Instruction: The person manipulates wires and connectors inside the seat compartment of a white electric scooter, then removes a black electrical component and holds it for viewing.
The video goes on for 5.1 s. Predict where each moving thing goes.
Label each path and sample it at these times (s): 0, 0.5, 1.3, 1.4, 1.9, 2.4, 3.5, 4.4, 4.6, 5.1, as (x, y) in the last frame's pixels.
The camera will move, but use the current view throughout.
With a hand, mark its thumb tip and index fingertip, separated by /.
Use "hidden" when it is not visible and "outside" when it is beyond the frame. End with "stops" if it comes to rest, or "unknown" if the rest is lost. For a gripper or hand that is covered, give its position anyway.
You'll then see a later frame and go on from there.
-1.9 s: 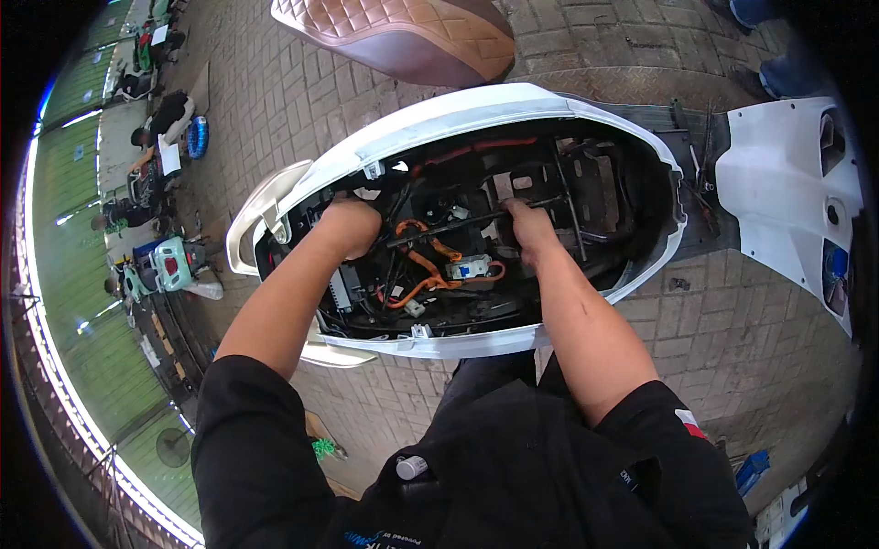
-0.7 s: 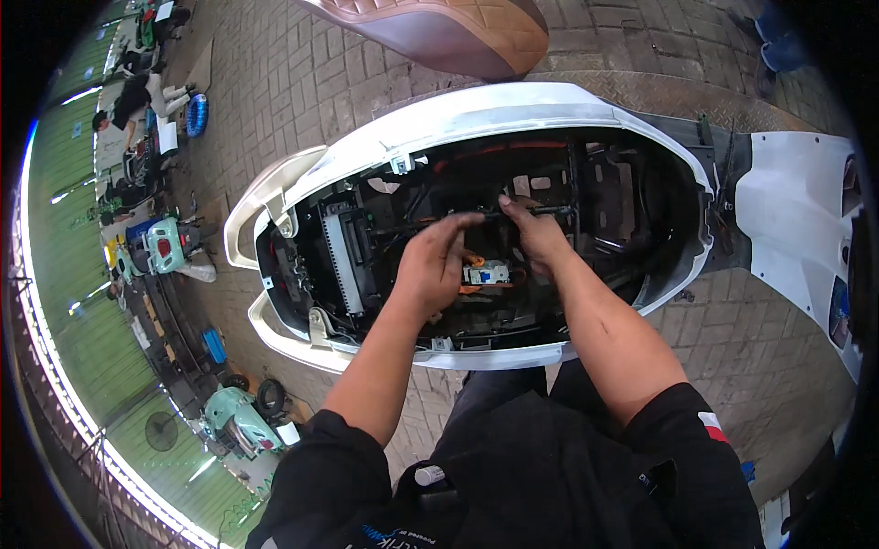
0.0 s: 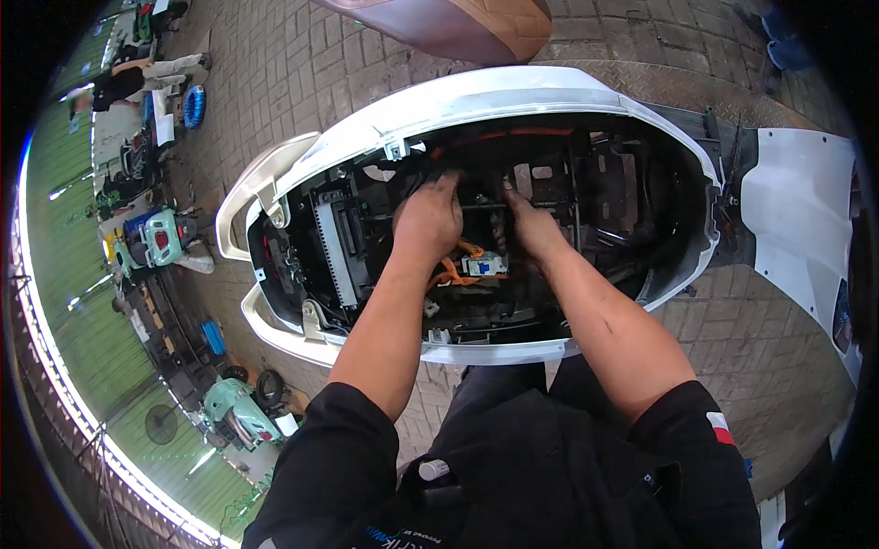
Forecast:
left hand: (450, 192)/(454, 173) (447, 191)/(449, 168) (487, 180)/(496, 153) (493, 184)/(504, 156) (501, 209)/(493, 198) (497, 208)/(494, 193) (451, 204)/(452, 205) (466, 215)/(461, 210) (472, 206)/(472, 195) (470, 209)/(473, 200)
right hand: (504, 184)/(491, 215) (568, 207)/(572, 216) (568, 208)/(577, 186) (567, 217)/(567, 199) (560, 236)/(575, 187) (517, 202)/(499, 219) (528, 184)/(520, 188) (516, 184)/(500, 191) (508, 186)/(504, 196) (506, 185)/(496, 188)

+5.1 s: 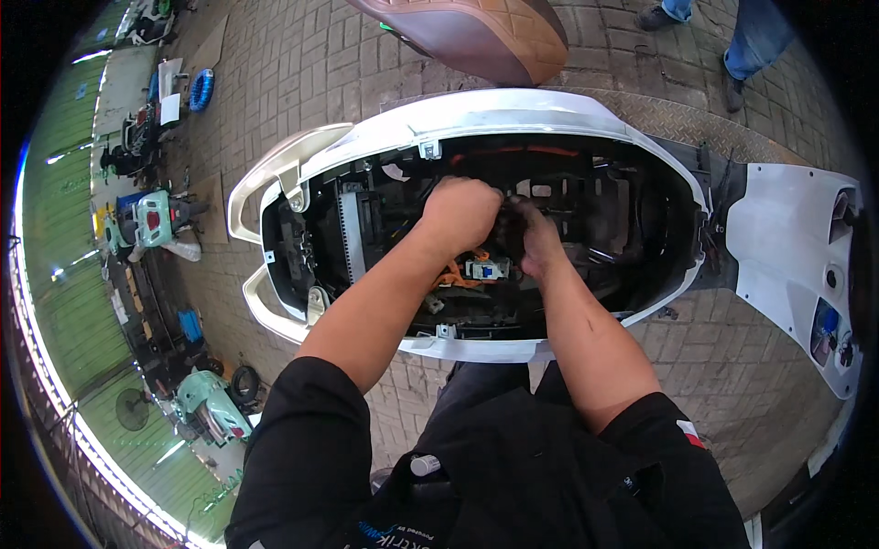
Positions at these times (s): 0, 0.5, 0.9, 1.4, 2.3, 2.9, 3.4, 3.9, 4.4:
black T-handle socket wrench: (494, 211) (494, 211) (499, 212) (496, 209) (495, 209) (514, 209) (520, 208) (533, 218) (496, 241)
left hand: (481, 215)/(483, 208) (477, 217)/(472, 215) (482, 214)/(483, 201) (480, 222)/(465, 208) (368, 208)/(374, 203) (368, 204)/(368, 202) (405, 228)/(401, 213) (389, 247)/(387, 247) (475, 288)/(487, 277)
right hand: (514, 197)/(504, 199) (515, 197)/(505, 199) (507, 198)/(499, 200) (506, 200)/(499, 198) (503, 199)/(495, 202) (531, 196)/(519, 201) (543, 197)/(534, 203) (557, 205)/(552, 202) (512, 227)/(508, 229)

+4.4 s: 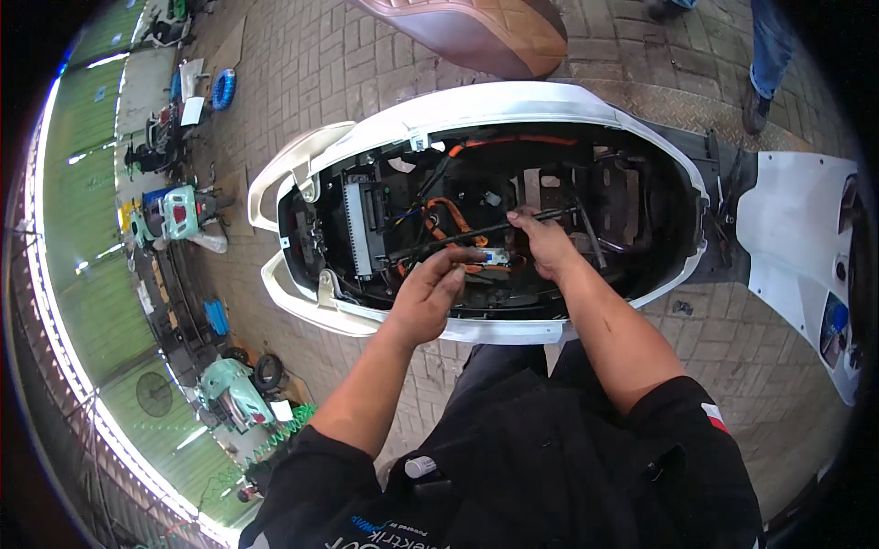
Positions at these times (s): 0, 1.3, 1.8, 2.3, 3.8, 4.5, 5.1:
black T-handle socket wrench: (494, 228) (494, 239) (504, 244) (501, 250) (496, 252) (505, 236) (511, 241)
left hand: (464, 269)/(478, 259) (492, 228)/(492, 214) (496, 231)/(497, 221) (498, 235)/(499, 231) (508, 230)/(510, 221) (517, 242)/(503, 231) (513, 253)/(514, 229)
right hand: (509, 214)/(507, 216) (526, 218)/(512, 230) (566, 274)/(570, 251) (573, 232)/(567, 249) (584, 246)/(572, 245) (579, 237)/(583, 217) (547, 217)/(534, 232)

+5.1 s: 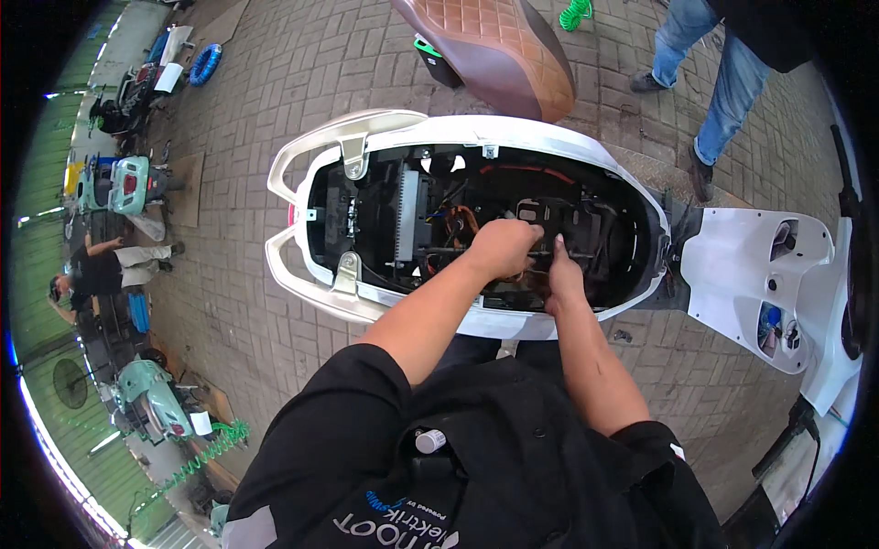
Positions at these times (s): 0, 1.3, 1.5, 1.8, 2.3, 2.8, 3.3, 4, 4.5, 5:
left hand: (525, 262)/(528, 242) (510, 258)/(497, 244) (498, 257)/(491, 242) (500, 260)/(489, 240) (496, 269)/(488, 244) (498, 262)/(489, 242) (492, 259)/(482, 237) (491, 260)/(477, 240) (418, 253)/(426, 235) (412, 251)/(420, 235)
right hand: (557, 236)/(537, 249) (543, 234)/(535, 235) (539, 232)/(530, 238) (534, 236)/(525, 245) (543, 228)/(524, 240) (537, 221)/(524, 245) (531, 225)/(523, 238) (523, 224)/(511, 244) (516, 233)/(511, 240) (519, 232)/(513, 243)

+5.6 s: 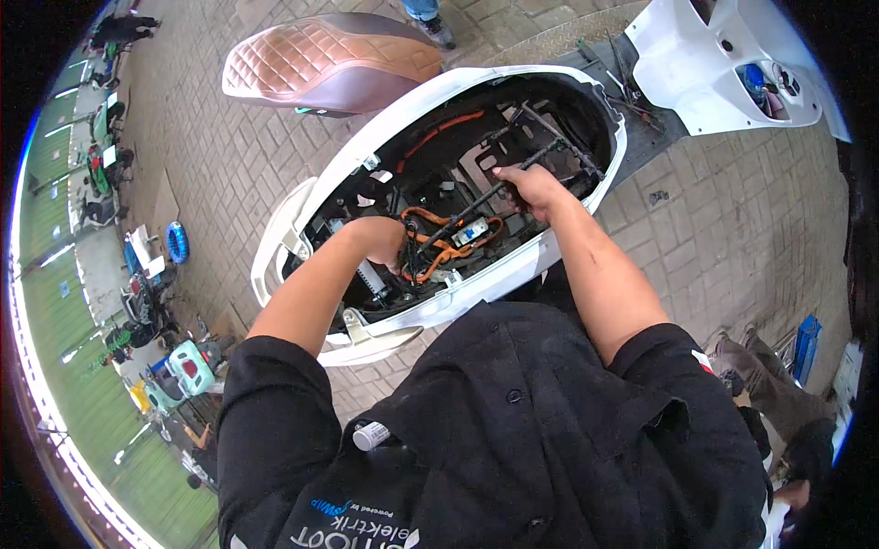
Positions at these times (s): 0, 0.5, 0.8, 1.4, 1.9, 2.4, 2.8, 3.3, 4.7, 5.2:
black T-handle socket wrench: (500, 187) (500, 178) (483, 180) (519, 155) (561, 184) (687, 236) (716, 221) (720, 233) (508, 173) (495, 207)
left hand: (391, 275)/(391, 259) (423, 249)/(412, 237) (404, 249)/(390, 245) (428, 281)/(435, 299) (508, 266)/(522, 255) (568, 271)/(576, 277) (633, 225)/(623, 226) (627, 142)/(626, 136) (510, 192)/(489, 189) (473, 231)/(459, 219)
right hand: (493, 171)/(496, 185) (499, 160)/(499, 173) (486, 157)/(490, 170) (506, 168)/(501, 171) (560, 196)/(556, 200) (694, 269)/(678, 238) (738, 237)/(729, 242) (739, 250)/(737, 262) (566, 144)/(559, 136) (525, 191)/(513, 192)

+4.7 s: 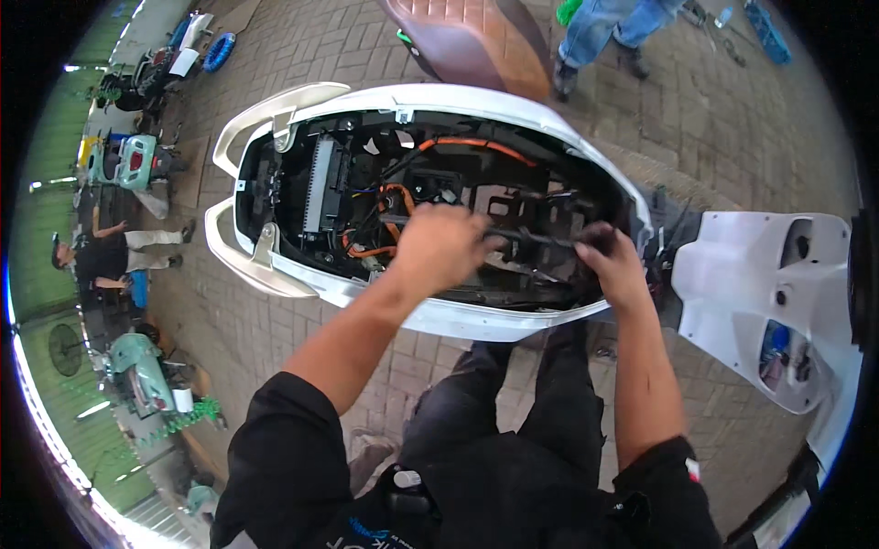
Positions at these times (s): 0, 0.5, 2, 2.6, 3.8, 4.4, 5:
black T-handle socket wrench: (511, 233) (472, 250) (483, 231) (449, 242) (455, 254) stops
wire bundle with orange connectors: (360, 203) (360, 203) (359, 169) (335, 170) (338, 177) (341, 178) (346, 177)
left hand: (498, 251)/(482, 231) (437, 254)/(434, 234) (367, 192)/(354, 175) (344, 184)/(343, 154) (343, 189)/(348, 157) stops
right hand: (582, 254)/(582, 242) (509, 259)/(498, 252) (528, 224)/(526, 219) (491, 240)/(489, 238) (491, 254)/(488, 254) stops

